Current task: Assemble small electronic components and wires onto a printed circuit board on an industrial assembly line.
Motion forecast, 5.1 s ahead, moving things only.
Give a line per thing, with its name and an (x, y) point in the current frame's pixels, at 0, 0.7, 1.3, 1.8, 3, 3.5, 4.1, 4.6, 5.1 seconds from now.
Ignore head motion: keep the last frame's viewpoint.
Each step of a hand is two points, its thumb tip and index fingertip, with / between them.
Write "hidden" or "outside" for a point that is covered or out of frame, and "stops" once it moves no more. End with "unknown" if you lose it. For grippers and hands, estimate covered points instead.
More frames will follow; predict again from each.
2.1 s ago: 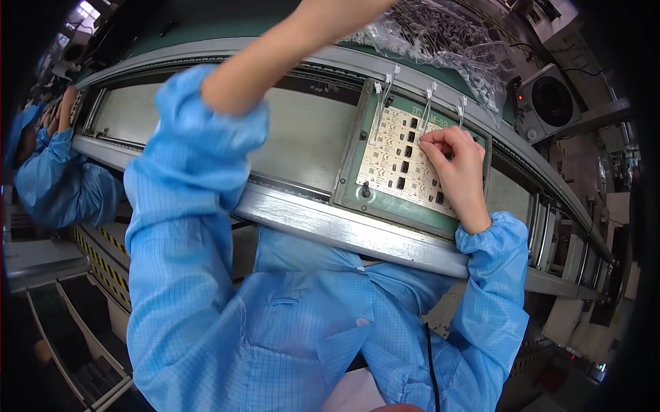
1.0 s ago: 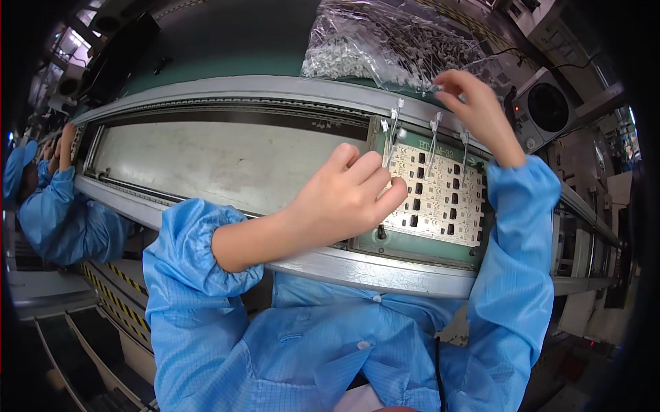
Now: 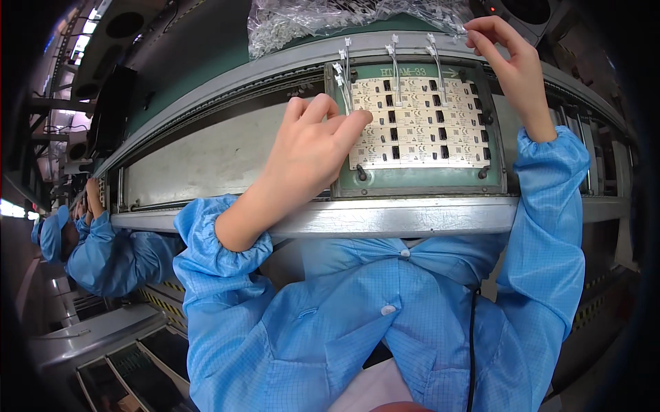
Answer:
gray wire with white connector: (453, 28) (452, 28) (438, 63) hidden (397, 88) stops
gray wire with white connector: hidden hidden hidden hidden hidden (344, 69) (347, 91) (359, 111) (357, 118)
left hand: (347, 139)/(365, 119) (348, 151)/(366, 121) (157, 385)/(43, 302) (341, 61)/(351, 38) outside (335, 65)/(337, 68) (354, 133)/(356, 125) (356, 156)/(354, 149) (346, 162)/(346, 157)
right hand: (474, 35)/(466, 28) (470, 39)/(464, 31) (472, 54)/(466, 49) (466, 68)/(459, 65) (420, 116)/(420, 110) (409, 115)/(409, 111) (422, 122)/(413, 114) outside outside

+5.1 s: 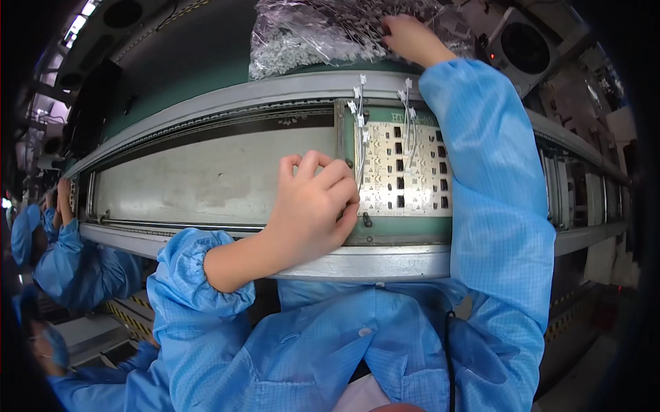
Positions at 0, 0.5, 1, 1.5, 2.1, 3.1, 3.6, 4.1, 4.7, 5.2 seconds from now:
gray wire with white connector: hidden hidden hidden hidden (484, 96) (479, 116) (442, 131) (440, 139) stops
gray wire with white connector: hidden hidden hidden hidden hidden hidden hidden hidden (343, 69) (397, 106)
left hand: (346, 204)/(349, 201) (346, 205)/(348, 203) (353, 204)/(350, 200) (356, 201)/(354, 196) (338, 204)/(340, 201) (320, 14)/(329, 8) (325, 13)/(324, 11) (350, 6)/(346, 5) (325, 80)/(322, 67) (393, 144)/(395, 141)
right hand: (384, 29)/(386, 24) (387, 34)/(387, 31) (406, 13)/(410, 8) (447, 14)/(443, 7) (511, 75)/(499, 75) (481, 149)/(478, 143) (445, 164)/(449, 162) (448, 176)/(444, 169) (477, 176)/(479, 172) (447, 35)/(442, 26)

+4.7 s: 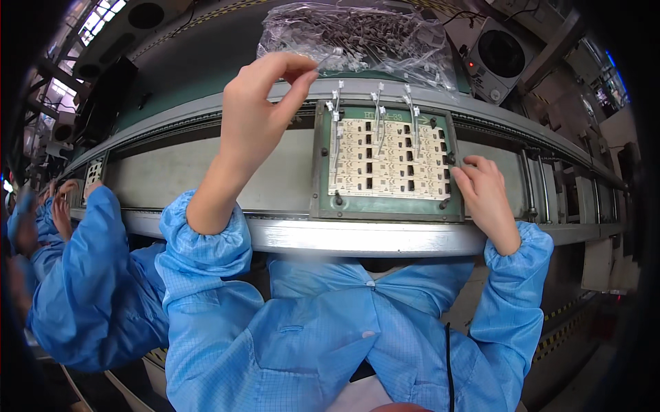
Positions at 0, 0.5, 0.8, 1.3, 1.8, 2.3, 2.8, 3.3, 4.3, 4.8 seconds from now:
gray wire with white connector: (329, 71) (375, 103) (381, 125) (375, 135) (376, 139) stops
gray wire with white connector: hidden hidden hidden (485, 51) (471, 91) (457, 93) (450, 109) (426, 122) (422, 142) (417, 148)
left hand: (313, 78)/(311, 68) (372, 135)/(373, 131) (377, 173)/(376, 170) (367, 180)/(372, 175) (371, 177)/(375, 173) (363, 177)/(367, 174) (360, 194)/(371, 181) (376, 47)/(383, 46) (393, 28)/(387, 23) (351, 89)/(356, 84)
right hand: (458, 173)/(461, 171) (433, 48)/(429, 40) (421, 39)/(416, 33) (496, 56)/(490, 49) (485, 104)/(482, 95) (472, 113)/(468, 106) (466, 127)/(461, 122) (443, 151)/(440, 144) (428, 168)/(431, 166) (421, 178)/(423, 176)

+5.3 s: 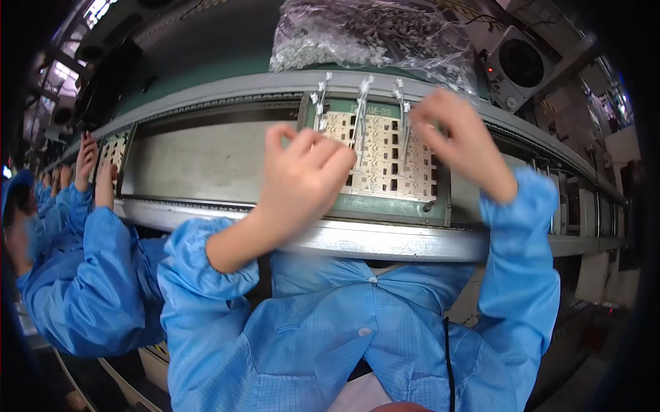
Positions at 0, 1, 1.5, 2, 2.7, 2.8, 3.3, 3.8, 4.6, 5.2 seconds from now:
gray wire with white connector: (359, 124) (357, 145) (362, 147) (365, 150) stops
gray wire with white connector: hidden hidden (439, 130) (434, 132) (406, 157) stops
gray wire with white connector: (401, 100) (401, 100) (401, 100) (401, 100) (401, 100) (401, 100) (401, 100) (410, 98) (421, 106) (413, 109)
left hand: (342, 164)/(346, 161) (347, 182)/(353, 179) (347, 184)/(354, 182) (350, 199)/(360, 186) (349, 201)/(362, 179) (350, 200)/(361, 179) (300, 89)/(312, 72) (408, 106)/(399, 85) (412, 106)/(427, 96) (408, 115)/(397, 113)
right hand: (419, 126)/(416, 117) (451, 60)/(451, 59) (455, 148)/(455, 136) (437, 168)/(439, 159) (417, 194)/(417, 188) (419, 195)/(414, 187) (429, 90)/(408, 76) (422, 95)/(411, 86) (437, 115)/(432, 106) (423, 109)/(423, 103)

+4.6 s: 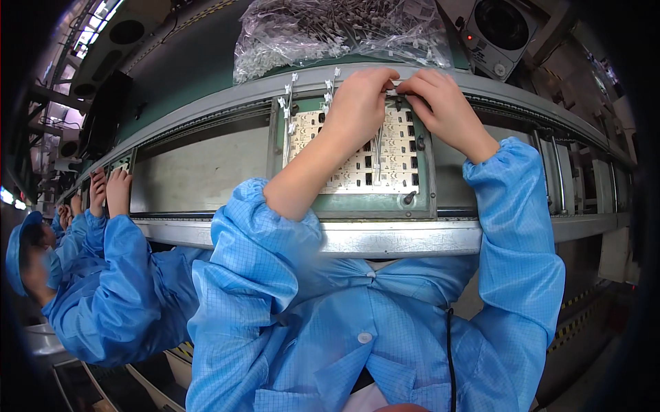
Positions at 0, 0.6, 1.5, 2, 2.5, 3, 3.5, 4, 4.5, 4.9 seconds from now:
gray wire with white connector: (333, 89) (333, 89) (333, 89) (333, 89) (333, 89) (335, 87) (344, 99) (338, 103) stops
gray wire with white connector: (291, 93) (291, 93) hidden hidden hidden hidden hidden hidden (300, 92) (307, 91)
left hand: (382, 92)/(396, 77) (379, 102)/(368, 102) (369, 95)/(355, 93) (355, 79)/(346, 77) (311, 117)/(316, 108) (338, 86)/(338, 77) (349, 95)/(357, 96) (323, 84)/(336, 77) (303, 85)/(305, 75) (316, 82)/(319, 73)
right hand: (411, 96)/(404, 87) (395, 92)/(394, 86) (391, 85)/(392, 83) (417, 90)/(401, 89) (401, 128)/(384, 125) (397, 62)/(375, 56) (397, 84)/(378, 83) (401, 82)/(374, 77) (397, 79)/(374, 72) (374, 76)/(354, 73)

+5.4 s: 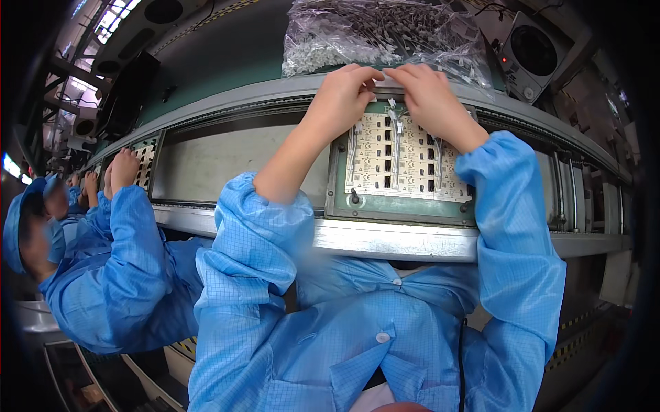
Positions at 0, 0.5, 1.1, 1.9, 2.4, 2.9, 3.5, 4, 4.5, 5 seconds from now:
gray wire with white connector: (371, 91) (372, 97) (379, 97) (368, 103) stops
left hand: (372, 95)/(378, 78) (368, 104)/(375, 89) (367, 104)/(379, 96) (359, 95)/(363, 89) (341, 93)/(341, 90) (357, 116)/(351, 95) (341, 101)/(346, 86) (346, 151)/(349, 146) (346, 143)/(358, 134) (347, 134)/(352, 129)
right hand: (410, 90)/(388, 73) (402, 90)/(394, 84) (393, 101)/(393, 87) (390, 102)/(395, 95) (401, 81)/(392, 77) (411, 87)/(400, 86) (466, 92)/(455, 89) (416, 175)/(403, 167) (455, 180)/(439, 174) (459, 143)/(444, 135)

